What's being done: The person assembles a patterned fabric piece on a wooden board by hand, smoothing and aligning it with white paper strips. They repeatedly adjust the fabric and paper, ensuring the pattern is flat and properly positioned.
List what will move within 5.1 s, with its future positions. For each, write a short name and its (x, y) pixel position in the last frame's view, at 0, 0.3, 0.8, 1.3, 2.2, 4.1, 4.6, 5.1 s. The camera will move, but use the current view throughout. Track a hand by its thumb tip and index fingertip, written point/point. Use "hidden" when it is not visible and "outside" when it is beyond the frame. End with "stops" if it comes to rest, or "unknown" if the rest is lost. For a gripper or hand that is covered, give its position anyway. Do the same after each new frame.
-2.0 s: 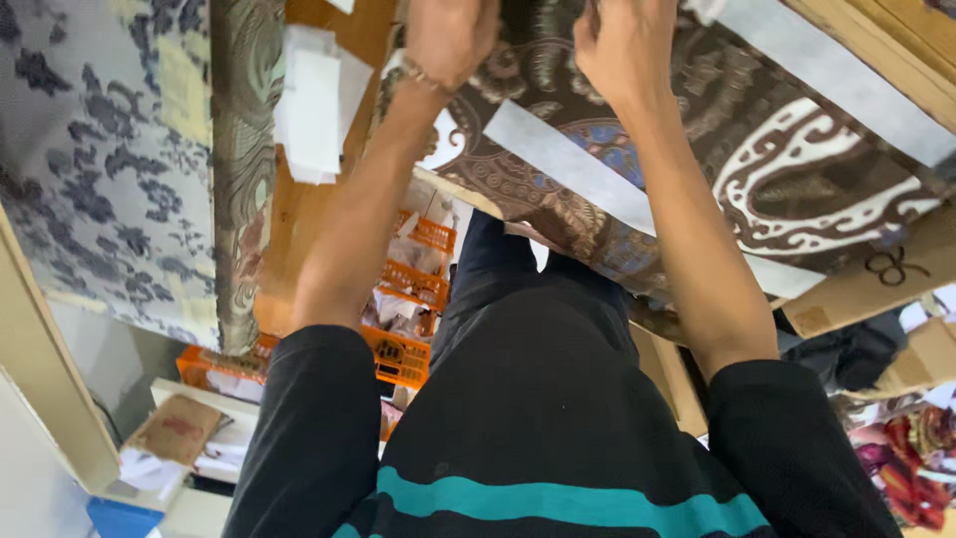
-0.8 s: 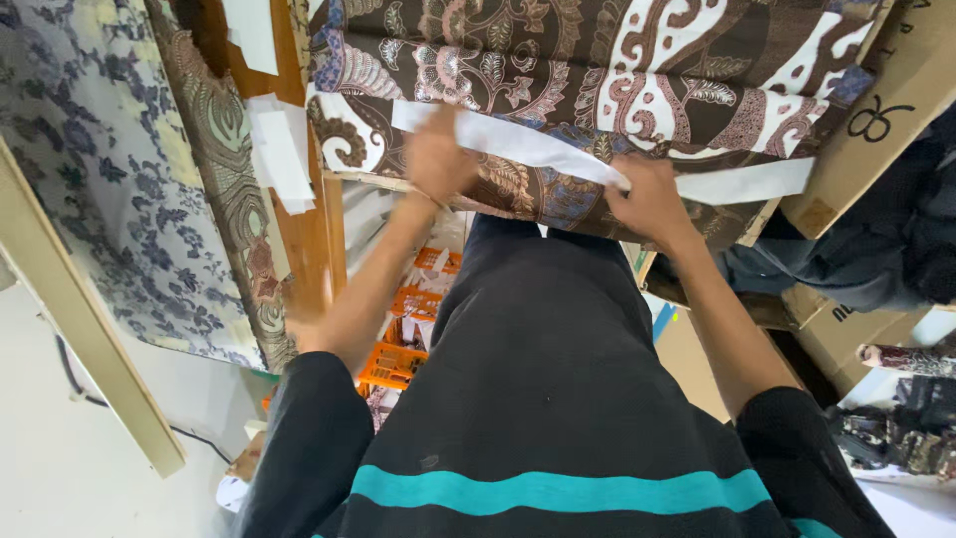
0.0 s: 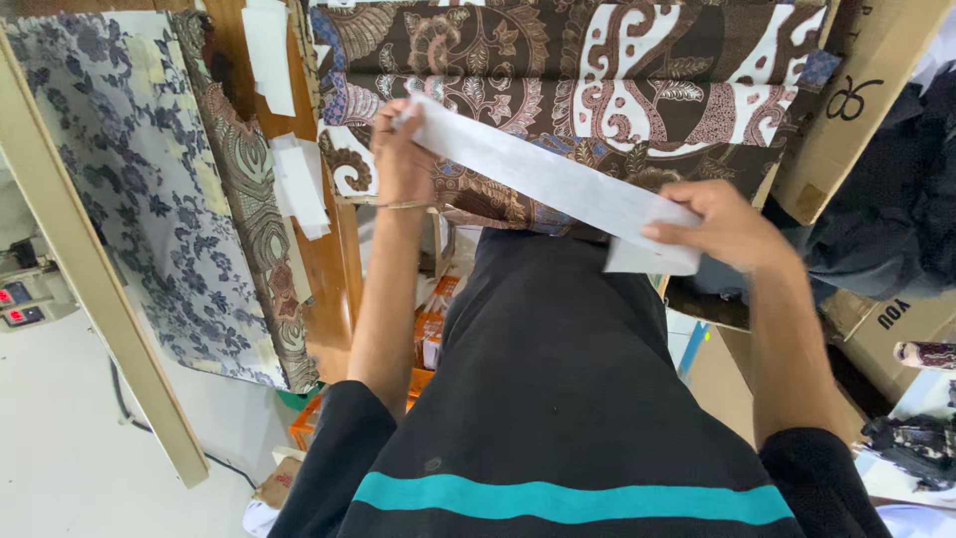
brown batik patterned fabric: (553, 97) (553, 97) (553, 97) (553, 97) (553, 97) (510, 103) (486, 99) (474, 106)
long white paper strip: (575, 187) (564, 161) (582, 89) (550, 57) (548, 49) (557, 37) (515, 31) (518, 33)
left hand: (416, 113)/(401, 109) (340, 106)/(331, 109) (325, 76)/(301, 65) (332, 38)/(316, 24) (340, 33)/(320, 26) (341, 25)/(335, 42) unknown
right hand: (647, 234)/(649, 224) (727, 201)/(733, 198) (823, 102)/(819, 98) (784, 60)/(799, 45) (805, 37)/(829, 28) (578, 61)/(600, 26) (498, 81)/(506, 54) (535, 65)/(545, 30)

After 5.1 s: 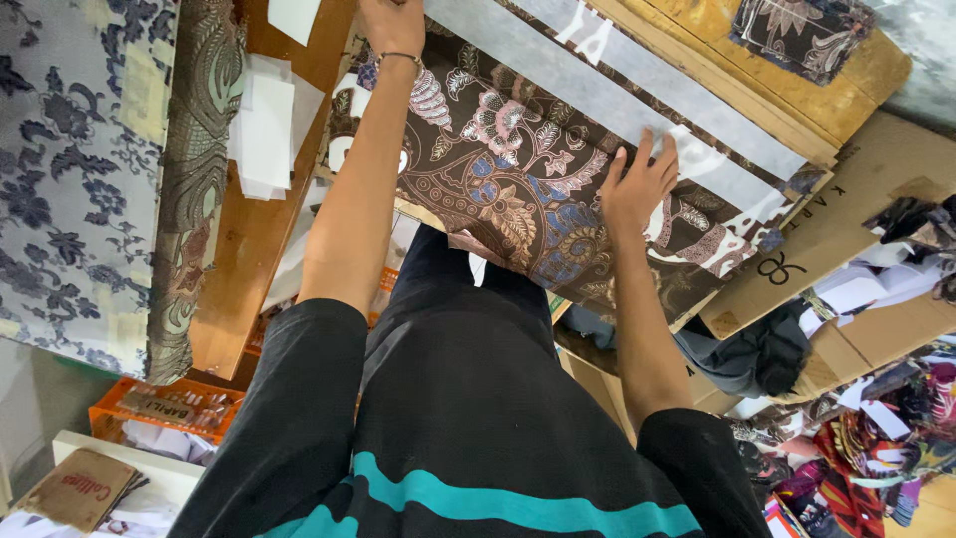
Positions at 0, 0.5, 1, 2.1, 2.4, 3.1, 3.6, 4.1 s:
brown batik patterned fabric: (553, 157) (552, 164) (558, 171) (575, 168) (576, 166) (573, 151) (566, 169) (582, 217)
long white paper strip: (597, 97) (606, 89) (605, 96) (621, 100) (621, 100) hidden hidden hidden
left hand: outside (570, 139)/(582, 93) (564, 127)/(566, 65) (501, 135)/(514, 105) (488, 131)/(493, 104) unknown
right hand: (622, 151)/(645, 129) (576, 143)/(598, 108) (706, 176)/(747, 164) (684, 226)/(695, 212) (751, 222)/(759, 211) (792, 217)/(790, 219) (654, 190)/(673, 169) (619, 223)/(637, 189)

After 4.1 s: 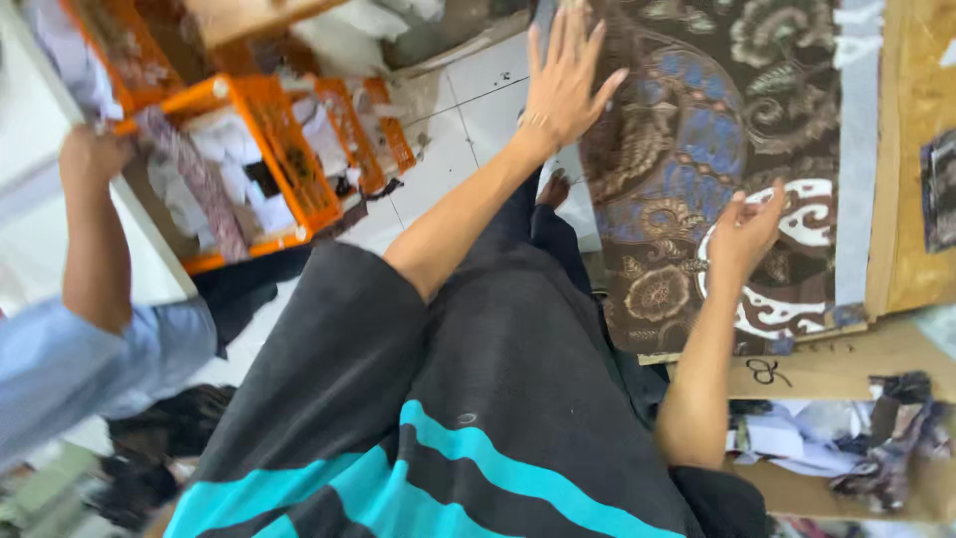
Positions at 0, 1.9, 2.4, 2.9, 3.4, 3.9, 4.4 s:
brown batik patterned fabric: (710, 172) hidden hidden hidden hidden (567, 148) (567, 148)
long white paper strip: hidden hidden hidden hidden (418, 30) (418, 37) (454, 25)
left hand: (622, 70)/(598, 21) (458, 220)/(451, 209) (458, 224)/(451, 215) (456, 226)/(448, 217) (456, 221)/(448, 211) (383, 18)/(410, 12) (372, 10)/(383, 2)

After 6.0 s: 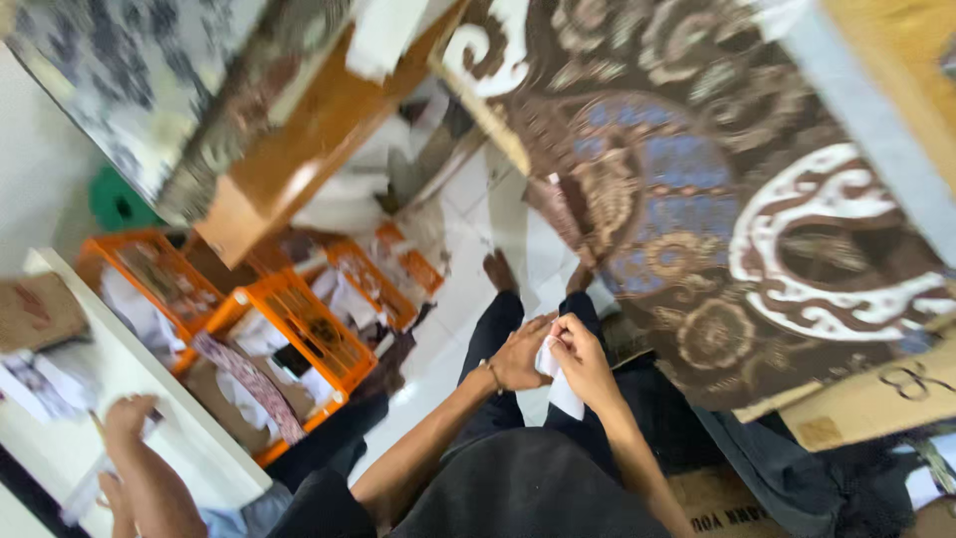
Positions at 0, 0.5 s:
long white paper strip: (559, 374) (854, 301)
left hand: (548, 380)/(560, 325) (749, 312)/(773, 291)
right hand: (550, 341)/(552, 337) outside

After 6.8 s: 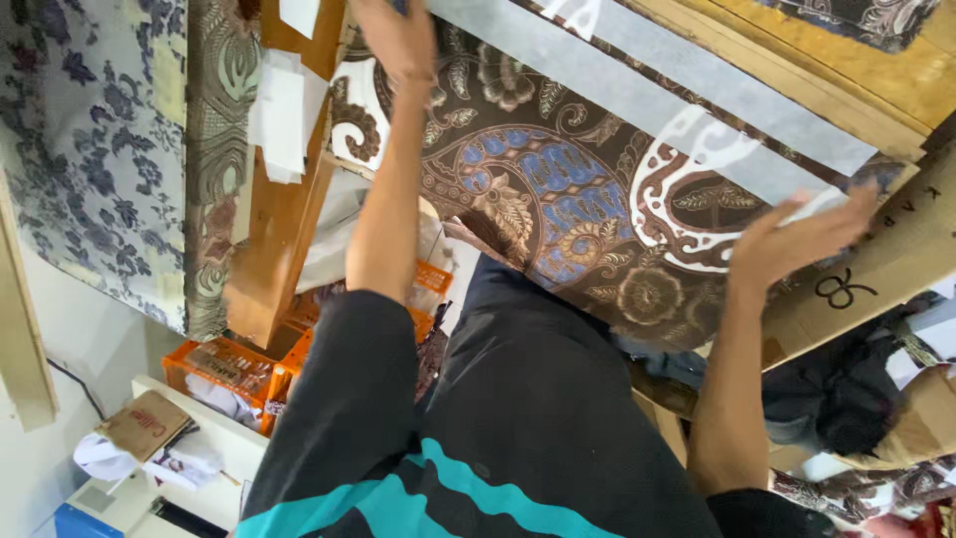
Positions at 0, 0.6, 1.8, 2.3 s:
brown batik patterned fabric: (597, 179) (557, 164) (576, 157) (583, 154)
long white paper strip: (635, 102) (590, 88) (622, 69) (631, 65)
flat cardboard backing board: (356, 169) (356, 169) (392, 181) (413, 180)
left hand: outside (463, 28)/outside (477, 30)/outside (435, 22)/outside
right hand: (803, 197)/(866, 194) (668, 178)/(727, 157) (747, 280)/(775, 289) (730, 328)/(745, 320)

